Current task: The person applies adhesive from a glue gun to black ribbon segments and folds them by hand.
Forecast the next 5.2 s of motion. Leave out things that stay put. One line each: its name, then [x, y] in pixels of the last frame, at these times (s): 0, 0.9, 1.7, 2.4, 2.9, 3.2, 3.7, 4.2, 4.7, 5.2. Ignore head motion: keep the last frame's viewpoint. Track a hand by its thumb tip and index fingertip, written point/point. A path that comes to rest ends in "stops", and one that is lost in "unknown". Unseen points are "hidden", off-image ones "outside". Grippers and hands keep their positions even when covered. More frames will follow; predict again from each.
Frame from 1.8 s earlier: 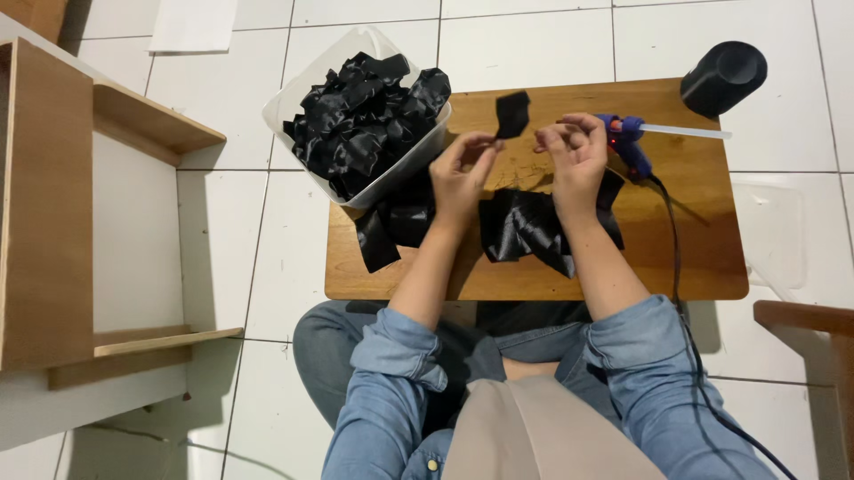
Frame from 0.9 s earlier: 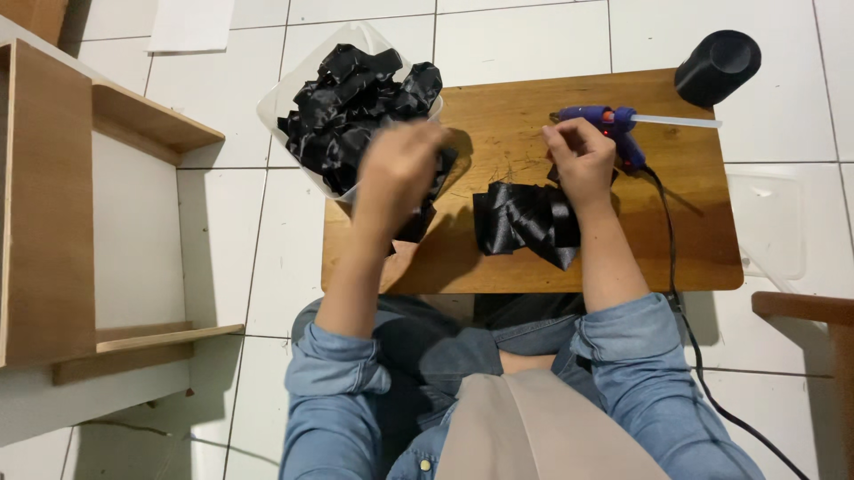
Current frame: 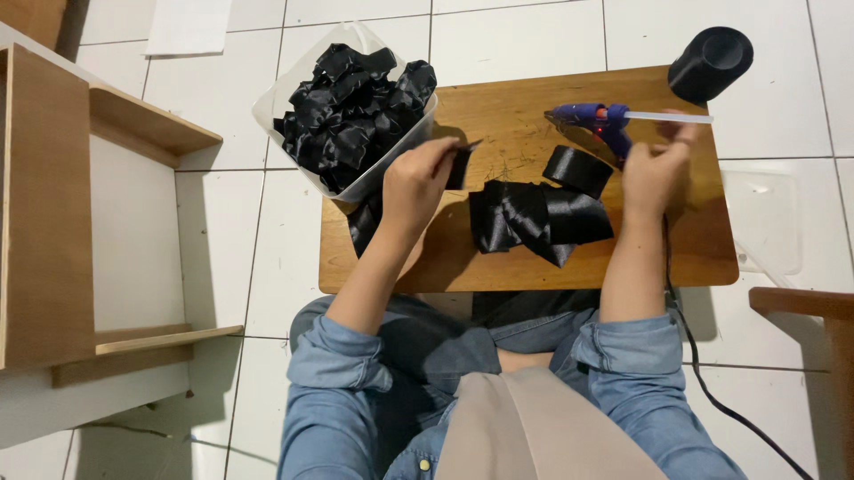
black satin ribbon segment: [459, 165] [505, 140] [502, 141] [503, 142] [492, 134] stops
purple hot glue gun: [600, 124] [594, 120] [592, 130] [588, 132] [592, 134] [575, 145] [573, 148] [574, 148] [571, 148] [599, 124]
left hand: [452, 151]/[458, 139] [494, 137]/[487, 130] [490, 134]/[485, 130] [491, 136]/[486, 132] [473, 133]/[472, 130] [469, 133]/[468, 130] stops
right hand: [644, 160]/[672, 127] [571, 135]/[588, 128] [566, 141]/[587, 147] [569, 144]/[591, 150] [562, 140]/[589, 133] [556, 156]/[571, 151] [561, 159]/[570, 158] [556, 163]/[573, 160] [556, 164]/[573, 162] [589, 148]/[615, 138]

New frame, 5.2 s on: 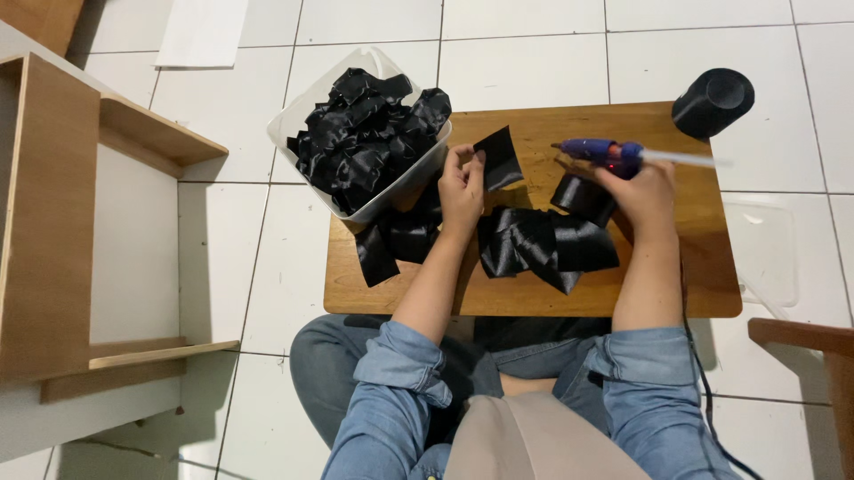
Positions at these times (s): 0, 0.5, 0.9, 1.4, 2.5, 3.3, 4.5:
black satin ribbon segment: [498, 159] [506, 164] [509, 164] [508, 164] [526, 143] [523, 143] [523, 136]
left hand: [476, 157]/[477, 155] [487, 161]/[486, 157] [490, 161]/[490, 157] [489, 162]/[488, 158] [516, 175]/[511, 157] [520, 178]/[511, 157] [520, 170]/[510, 153]
right hand: [597, 178]/[622, 169] [592, 186]/[623, 165] [565, 198]/[571, 186] [526, 188]/[522, 180] [526, 167]/[535, 158] [522, 163]/[534, 157] [513, 165]/[525, 160]

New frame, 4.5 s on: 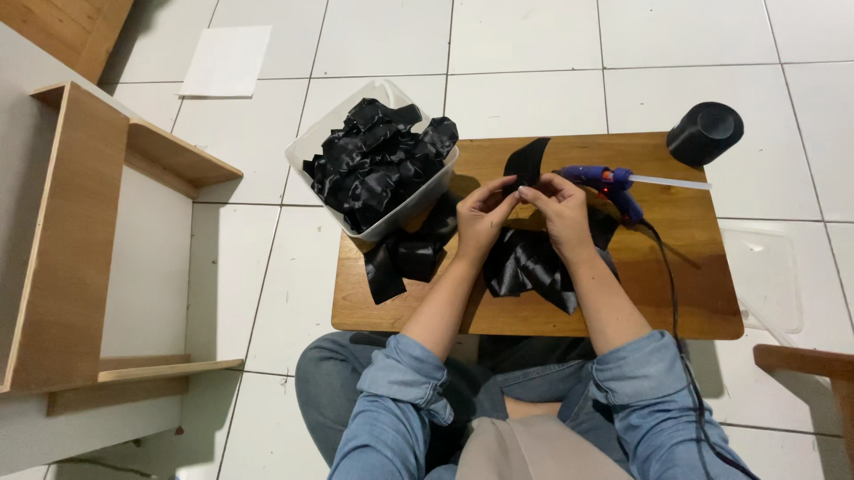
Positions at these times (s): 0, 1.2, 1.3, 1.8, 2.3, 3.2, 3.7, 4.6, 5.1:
black satin ribbon segment: [526, 161] [519, 170] [517, 169] [514, 170] [523, 176] [524, 176] [534, 181] [515, 200] [512, 207]
left hand: [524, 193]/[514, 177] [518, 197]/[506, 176] [517, 198]/[506, 175] [512, 199]/[501, 177] [519, 205]/[509, 183] [523, 204]/[511, 181] [529, 212]/[520, 186] [514, 187]/[509, 181] [507, 188]/[510, 189]
right hand: [517, 188]/[528, 184] [519, 195]/[525, 190] [522, 195]/[527, 191] [559, 172]/[550, 173] [519, 197]/[526, 195] [517, 195]/[525, 196] [547, 180]/[558, 171] [520, 192]/[532, 178] [524, 192]/[521, 187]

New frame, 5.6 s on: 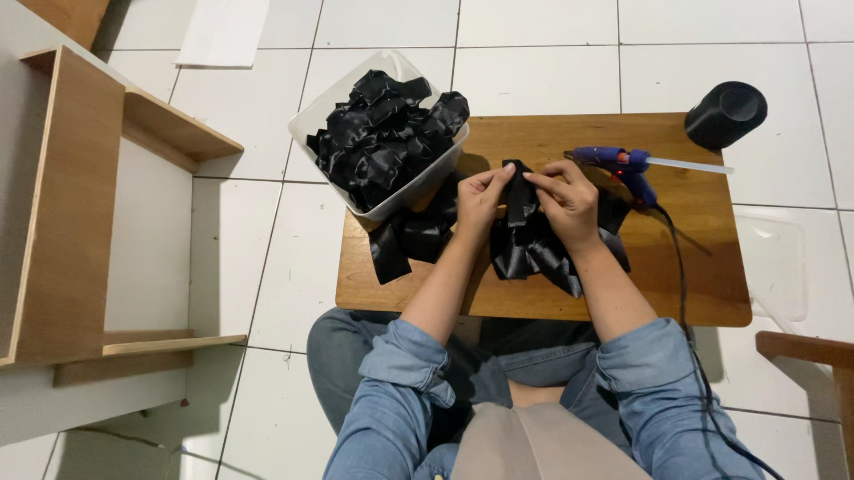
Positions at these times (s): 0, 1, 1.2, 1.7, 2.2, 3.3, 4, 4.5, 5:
black satin ribbon segment: [518, 191] [519, 190] [521, 193] [526, 205] [528, 206] [513, 162] [529, 165] stops
left hand: [511, 167]/[516, 170] [520, 170]/[523, 173] [526, 172]/[525, 175] [531, 184]/[529, 180] [532, 187]/[533, 185] [511, 171]/[501, 169] [514, 172]/[513, 160] [506, 167]/[509, 157] [516, 168]/[513, 159]
right hand: [538, 180]/[526, 173] [534, 176]/[531, 163] [527, 189]/[532, 175] [534, 195]/[538, 186] [533, 203]/[537, 194] [548, 178]/[553, 163] [604, 190]/[644, 153] [604, 185]/[620, 165] [593, 183]/[613, 172]

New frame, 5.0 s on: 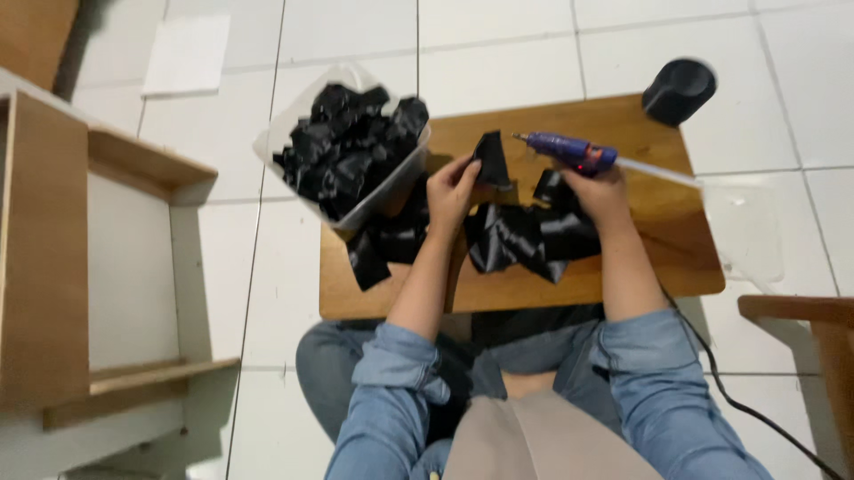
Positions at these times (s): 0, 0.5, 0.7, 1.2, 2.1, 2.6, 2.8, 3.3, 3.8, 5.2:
purple hot glue gun: [575, 152] [559, 163] [558, 164] [557, 163] [564, 160] [567, 159] [561, 171] [554, 174] [565, 169] [589, 153]
left hand: [479, 164]/[476, 155] [480, 166]/[479, 157] [483, 166]/[481, 156] [480, 167]/[480, 156] [477, 166]/[477, 157] [475, 167]/[475, 155] [471, 165]/[471, 156] [468, 165]/[470, 155] [465, 162]/[466, 154] [464, 163]/[436, 132]
right hand: [557, 171]/[574, 158] [537, 178]/[556, 168] [533, 178]/[553, 169] [533, 178]/[553, 172] [545, 177]/[565, 173] [548, 177]/[569, 174] [541, 185]/[559, 174] [534, 190]/[557, 186] [544, 184]/[565, 181] [571, 190]/[629, 170]

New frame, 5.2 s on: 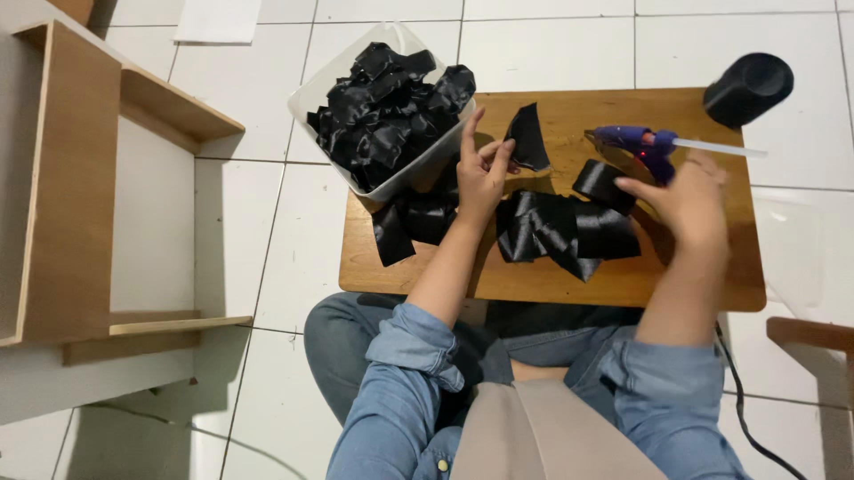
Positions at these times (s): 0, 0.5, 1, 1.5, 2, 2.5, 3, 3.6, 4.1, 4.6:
black satin ribbon segment: [527, 139] [518, 134] [522, 133] [532, 123] [522, 119] [530, 122] [529, 122] [529, 129] [533, 127] [542, 149]
left hand: [509, 145]/[484, 109] [501, 143]/[468, 111] [506, 142]/[480, 114] [531, 159]/[537, 151] [528, 154]/[527, 148] [534, 156]/[528, 151] [530, 153]/[522, 148] [525, 149]/[493, 140] [522, 148]/[489, 142] [519, 156]/[488, 122]
right hand: [617, 185]/[683, 171] [527, 176]/[545, 117] [535, 166]/[555, 115] [544, 158]/[570, 112] [534, 163]/[558, 128] [536, 153]/[548, 145] [536, 149]/[550, 148] [531, 150]/[558, 127] [529, 154]/[562, 121] [634, 140]/[565, 114]

